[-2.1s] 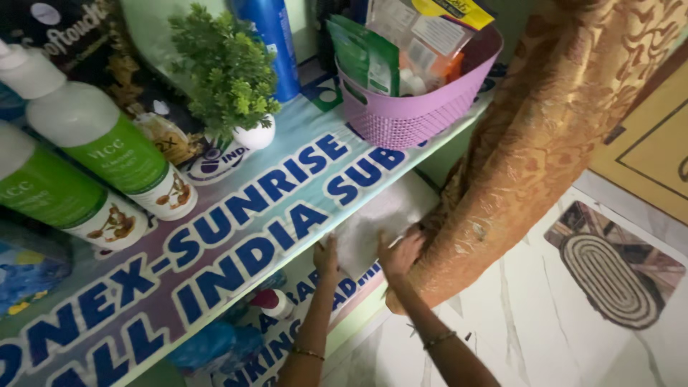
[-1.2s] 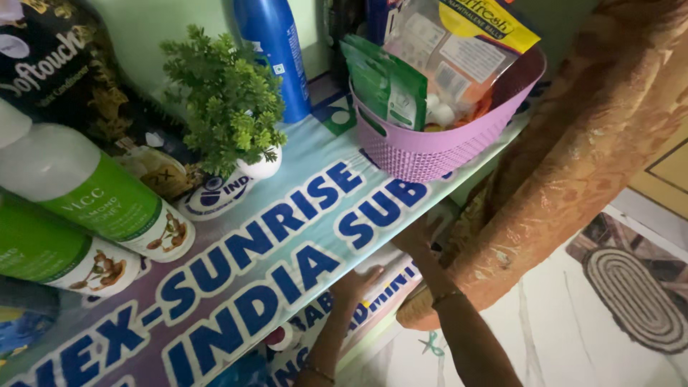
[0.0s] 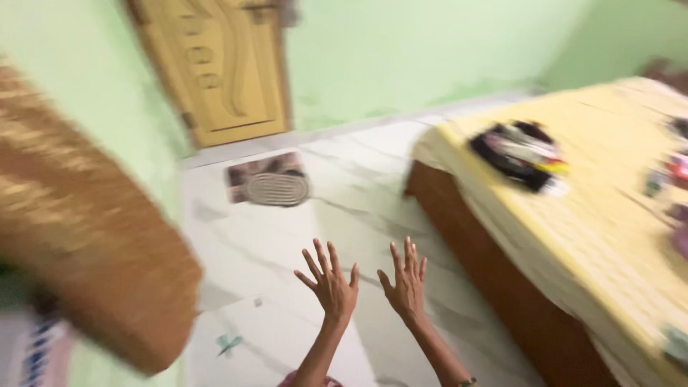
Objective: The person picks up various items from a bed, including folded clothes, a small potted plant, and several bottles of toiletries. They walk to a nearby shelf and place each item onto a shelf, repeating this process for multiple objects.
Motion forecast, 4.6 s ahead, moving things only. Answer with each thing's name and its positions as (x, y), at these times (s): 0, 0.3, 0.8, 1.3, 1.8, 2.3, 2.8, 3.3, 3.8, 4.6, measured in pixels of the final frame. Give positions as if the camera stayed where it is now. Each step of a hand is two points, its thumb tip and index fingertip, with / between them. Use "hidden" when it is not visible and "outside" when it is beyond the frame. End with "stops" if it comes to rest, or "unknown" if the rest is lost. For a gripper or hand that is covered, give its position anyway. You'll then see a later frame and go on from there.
left hand: (356, 265)/(327, 244) (477, 301)/(455, 268) outside outside outside outside outside outside outside outside
right hand: (379, 271)/(393, 243) (498, 316)/(527, 297) outside outside outside outside outside outside outside outside

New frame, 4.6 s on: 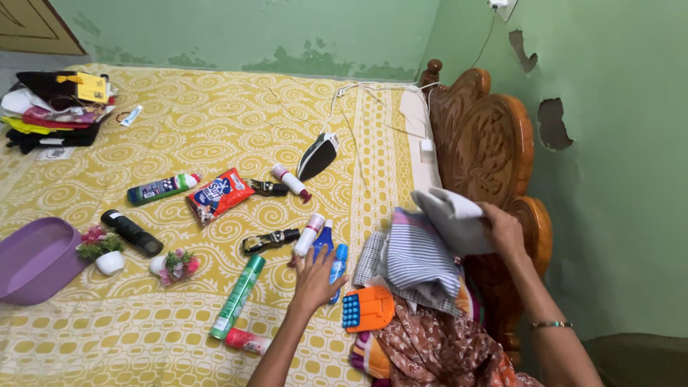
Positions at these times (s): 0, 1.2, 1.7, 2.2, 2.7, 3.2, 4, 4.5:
white folded cloth: (457, 220) (432, 180) (432, 154) (417, 269) (406, 244) (231, 292) outside outside
blue-and-white striped towel: (421, 256) (427, 218) (393, 228) (386, 271) (377, 326) (377, 326) hidden hidden
pale grey pinstriped folded cloth: hidden (401, 261) (364, 265) (316, 269) (311, 281) (307, 318) hidden hidden
left hand: (347, 278)/(333, 250) (357, 287)/(340, 258) (372, 249)/(347, 215) (365, 268)/(347, 243) (350, 290)/(333, 265) (210, 318)/(147, 274) outside outside
right hand: (478, 222)/(476, 207) (437, 195)/(446, 181) (427, 173)/(439, 157) (410, 310)/(405, 301) (406, 258)/(414, 244) (240, 252)/(244, 242) outside outside

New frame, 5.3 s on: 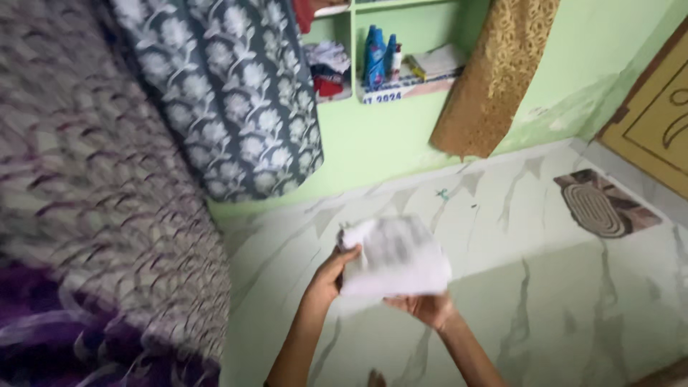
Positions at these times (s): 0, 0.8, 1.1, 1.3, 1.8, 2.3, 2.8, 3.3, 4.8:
white folded cloth: (392, 258) (412, 114) (421, 83) (424, 83) (431, 59) (431, 62) (430, 68) (427, 88) (428, 83)
left hand: (359, 251)/(355, 238) (396, 113)/(395, 119) (404, 86)/(401, 93) (413, 87)/(408, 90) (411, 84)/(412, 93) (419, 92)/(416, 99) (413, 95)/(405, 101) (404, 99)/(392, 101) (410, 103)/(410, 95)
right hand: (434, 262)/(393, 271) (431, 117)/(432, 126) (443, 90)/(449, 102) (438, 94)/(453, 94) (438, 62)/(443, 59) (444, 49)/(452, 52) (453, 54)/(456, 57) (446, 90)/(450, 94) (446, 91)/(447, 96)

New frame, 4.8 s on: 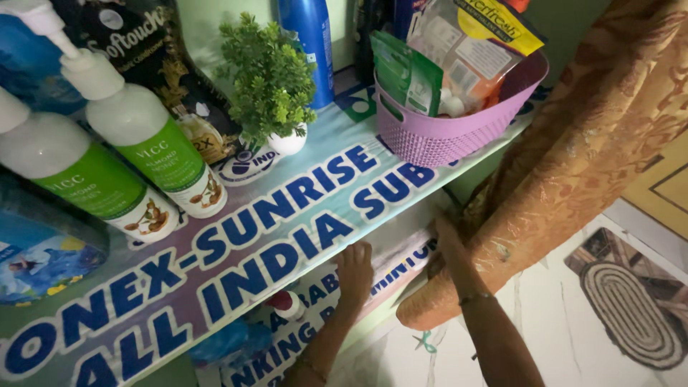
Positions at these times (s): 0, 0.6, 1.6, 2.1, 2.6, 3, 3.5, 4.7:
white folded cloth: (400, 236) (400, 238) (419, 237) hidden hidden hidden hidden hidden
left hand: (363, 263)/(361, 247) (390, 268)/(376, 248) (480, 383)/(479, 338) outside unknown
right hand: (430, 204)/(431, 209) (416, 213)/(441, 206) (515, 380)/(550, 364) outside unknown

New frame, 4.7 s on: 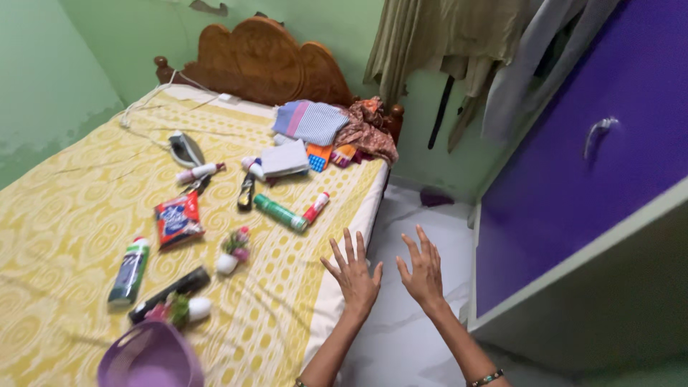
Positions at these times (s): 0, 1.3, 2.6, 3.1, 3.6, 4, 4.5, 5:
blue-and-white striped towel: (311, 121) (311, 121) (345, 122) (344, 131) (337, 125) (337, 124) (328, 110) (297, 166)
left hand: (382, 265)/(357, 233) (340, 129)/(316, 118) (324, 139)/(315, 152) (329, 141)/(326, 150) (332, 133)/(322, 146) (348, 123)/(348, 136) (336, 110)/(333, 118) (312, 169)/(299, 179)
right hand: (398, 259)/(405, 235) (350, 130)/(343, 119) (370, 102)/(367, 94) (344, 116)/(339, 112) (345, 106)/(341, 104) (352, 105)/(354, 106) (342, 81)/(337, 101) (292, 152)/(281, 163)

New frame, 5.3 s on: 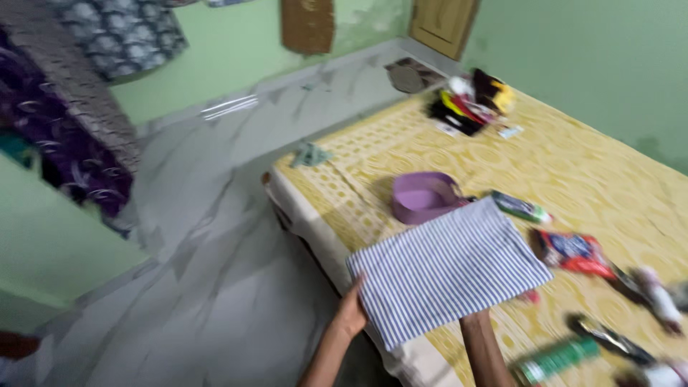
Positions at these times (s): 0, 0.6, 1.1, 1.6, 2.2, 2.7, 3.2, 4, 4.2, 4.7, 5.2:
blue-and-white striped towel: (448, 271) (291, 159) (208, 82) (198, 33) outside outside outside outside outside outside outside
left hand: (363, 275)/(375, 271) (239, 180)/(239, 175) (162, 88)/(160, 85) (169, 38)/(172, 37) outside outside outside outside outside outside outside
right hand: (489, 268)/(470, 252) (364, 139)/(343, 148) (251, 83)/(259, 90) (235, 42)/(244, 37) outside outside outside outside outside outside outside

